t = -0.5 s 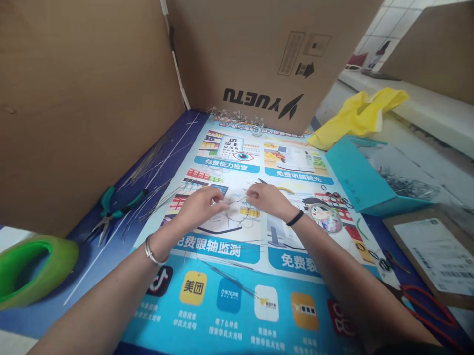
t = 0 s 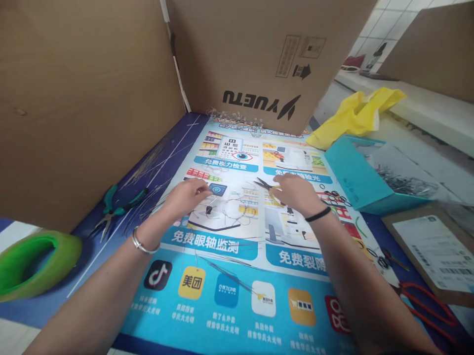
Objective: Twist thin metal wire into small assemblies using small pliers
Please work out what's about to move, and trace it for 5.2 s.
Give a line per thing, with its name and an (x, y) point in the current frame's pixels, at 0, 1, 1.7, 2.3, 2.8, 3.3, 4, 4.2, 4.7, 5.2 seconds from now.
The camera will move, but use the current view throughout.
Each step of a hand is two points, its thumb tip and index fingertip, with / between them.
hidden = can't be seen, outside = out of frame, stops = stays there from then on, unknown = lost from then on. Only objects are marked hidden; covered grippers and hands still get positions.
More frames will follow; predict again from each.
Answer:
yellow-handled needle-nose pliers: (272, 189) (268, 184) (267, 184) (260, 186) (257, 185) (252, 187) stops
thin metal wire assembly: (213, 194) (205, 201) (204, 199) (233, 182) (234, 182) (236, 184) (231, 185) stops
left hand: (211, 194)/(209, 197) (198, 204)/(196, 208) (196, 204)/(197, 209) (226, 181)/(228, 183) (229, 178)/(231, 179) (231, 179)/(237, 177) (231, 181)/(229, 184) (231, 182)/(228, 184) (233, 182)/(228, 186) (236, 185)/(231, 189)
right hand: (272, 191)/(273, 187) (271, 193)/(274, 187) (267, 186)/(272, 183) (250, 192)/(248, 195) (252, 194)/(245, 200) (248, 196)/(247, 201) (247, 193)/(250, 190) (248, 193)/(249, 195) (248, 195)/(249, 199) (247, 195)/(248, 199)

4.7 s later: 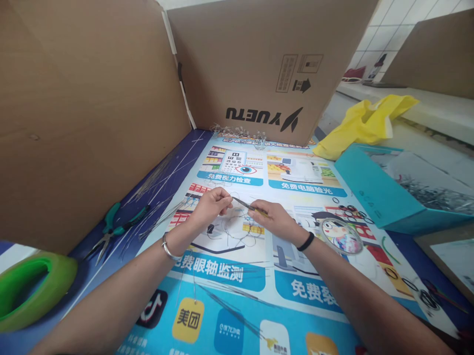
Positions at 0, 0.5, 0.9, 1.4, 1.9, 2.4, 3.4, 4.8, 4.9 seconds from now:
yellow-handled needle-nose pliers: (252, 208) (253, 208) (257, 205) (265, 213) (263, 215) (263, 217) (262, 217) (264, 216) (266, 212)
thin metal wire assembly: (233, 201) (236, 203) (238, 204) (244, 215) (241, 213) (237, 210) (241, 207) stops
left hand: (234, 198)/(230, 202) (237, 201)/(233, 206) (235, 197)/(236, 205) (242, 214)/(240, 214) (240, 214)/(237, 215) (234, 210)/(233, 212) (235, 210)/(241, 205) stops
right hand: (251, 212)/(252, 217) (250, 212)/(252, 216) (255, 209)/(255, 214) (262, 217)/(262, 218) (260, 219)/(260, 216) (262, 221)/(265, 219) (261, 221)/(261, 218) (263, 222)/(263, 216) (266, 218)/(266, 211)

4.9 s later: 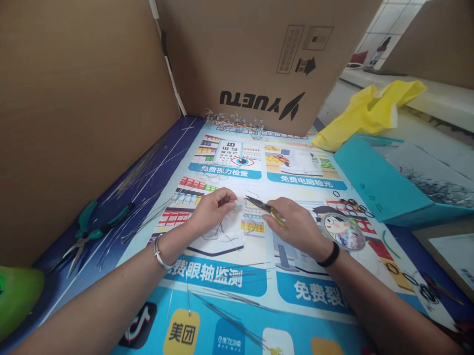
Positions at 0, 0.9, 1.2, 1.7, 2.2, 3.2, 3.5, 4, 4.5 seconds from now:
yellow-handled needle-nose pliers: (267, 208) (260, 219) (259, 218) (259, 219) (259, 222) stops
thin metal wire assembly: (240, 203) (242, 211) (241, 210) (242, 210) stops
left hand: (234, 204)/(236, 201) (238, 208)/(240, 209) (238, 209)/(240, 209) (240, 209)/(240, 210) (238, 210)/(241, 212) (237, 207)/(236, 209) stops
right hand: (266, 215)/(266, 207) (262, 225)/(263, 219) (262, 225)/(263, 219) (260, 228)/(261, 219) (259, 229)/(262, 224) (261, 228)/(260, 220) (260, 228)/(260, 222) (260, 228)/(261, 223) (260, 226)/(263, 226)

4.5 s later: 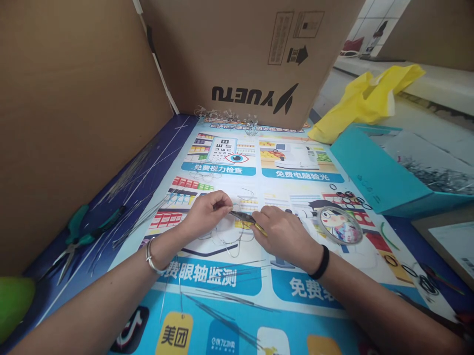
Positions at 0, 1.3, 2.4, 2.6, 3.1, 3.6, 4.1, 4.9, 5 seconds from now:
yellow-handled needle-nose pliers: (253, 221) (253, 219) (252, 221) (252, 221) (252, 221) (269, 209) (270, 220) (267, 223) (266, 223)
right hand: (254, 224)/(257, 223) (254, 225)/(255, 221) (256, 226)/(258, 225) (256, 226)/(258, 226) (256, 226)/(257, 226) (270, 216)/(272, 213) (273, 225)/(277, 224) (273, 228)/(273, 227) (272, 229)/(273, 228)

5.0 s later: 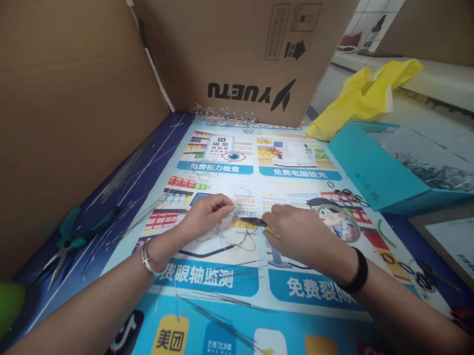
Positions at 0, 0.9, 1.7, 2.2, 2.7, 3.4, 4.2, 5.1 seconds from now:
thin metal wire assembly: (236, 214) (234, 214) (233, 212) (230, 204) (231, 204) (230, 206) (231, 208) (232, 210)
left hand: (232, 208)/(232, 212) (230, 204)/(227, 213) (229, 203)/(228, 209) (222, 195)/(224, 199) (224, 199)/(227, 200) (225, 203)/(226, 206) (224, 203)/(227, 207) (224, 208)/(228, 212)
right hand: (269, 228)/(271, 228) (265, 229)/(267, 226) (266, 229)/(267, 226) (262, 222)/(264, 221) (258, 222)/(260, 218) (258, 223)/(258, 215) (260, 229)/(259, 222) (264, 227)/(265, 224)

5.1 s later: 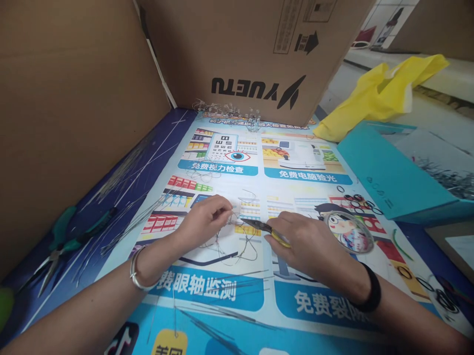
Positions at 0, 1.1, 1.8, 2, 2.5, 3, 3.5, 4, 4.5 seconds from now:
left hand: (227, 212)/(231, 217) (228, 208)/(230, 212) (229, 208)/(230, 212) (229, 209)/(230, 213) (228, 209)/(230, 212) (229, 210)/(229, 214) (232, 216)/(242, 214) (231, 222)/(237, 222) (230, 225)/(235, 226)

